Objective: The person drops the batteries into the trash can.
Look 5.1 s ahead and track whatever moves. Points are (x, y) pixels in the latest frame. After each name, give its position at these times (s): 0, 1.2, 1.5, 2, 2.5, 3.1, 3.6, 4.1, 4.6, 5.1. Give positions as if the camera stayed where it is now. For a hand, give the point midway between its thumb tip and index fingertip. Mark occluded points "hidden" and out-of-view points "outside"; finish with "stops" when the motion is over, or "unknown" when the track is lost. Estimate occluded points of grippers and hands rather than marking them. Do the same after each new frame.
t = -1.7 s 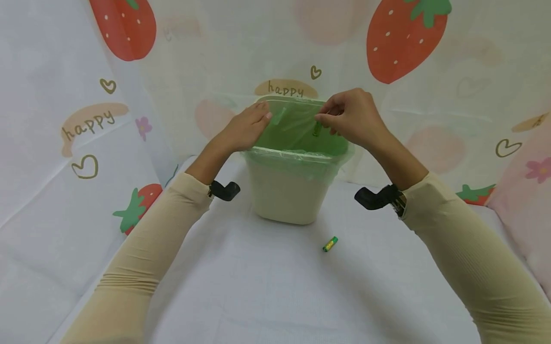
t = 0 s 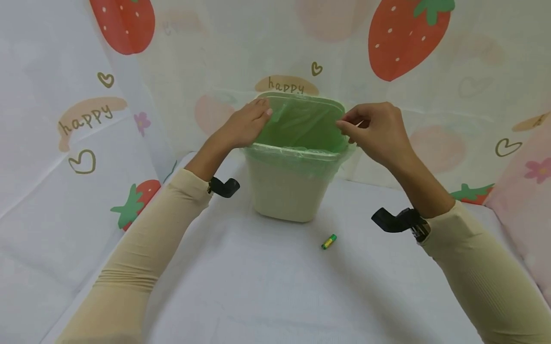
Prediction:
right hand: (330, 129) (345, 193) (340, 207) (333, 225) (331, 231) (323, 237) (323, 243) stops

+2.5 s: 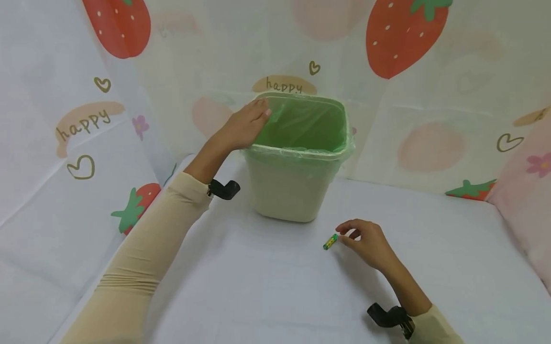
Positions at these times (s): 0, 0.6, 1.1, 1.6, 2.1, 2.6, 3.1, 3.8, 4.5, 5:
green and yellow battery: (331, 242) (330, 241) (330, 246) (326, 249) (326, 248) (326, 244) (326, 231) (325, 211) (325, 192) (324, 174)
right hand: (331, 231) (324, 236) (324, 243) (322, 246) (323, 247) (322, 245) (322, 233) (322, 215) (322, 197) (321, 180)

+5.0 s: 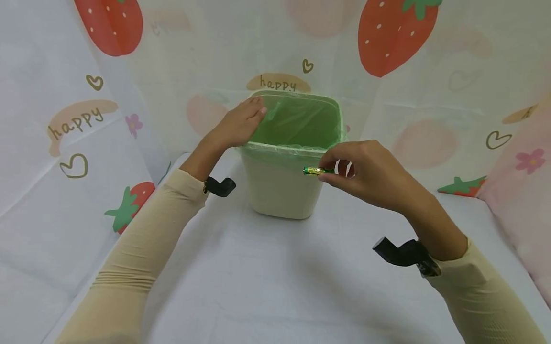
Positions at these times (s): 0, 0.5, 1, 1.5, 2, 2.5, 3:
green and yellow battery: (314, 171) (313, 152) (309, 136) (304, 124) (303, 127) (306, 136) hidden
right hand: (314, 178) (315, 159) (309, 144) (305, 134) (302, 132) stops

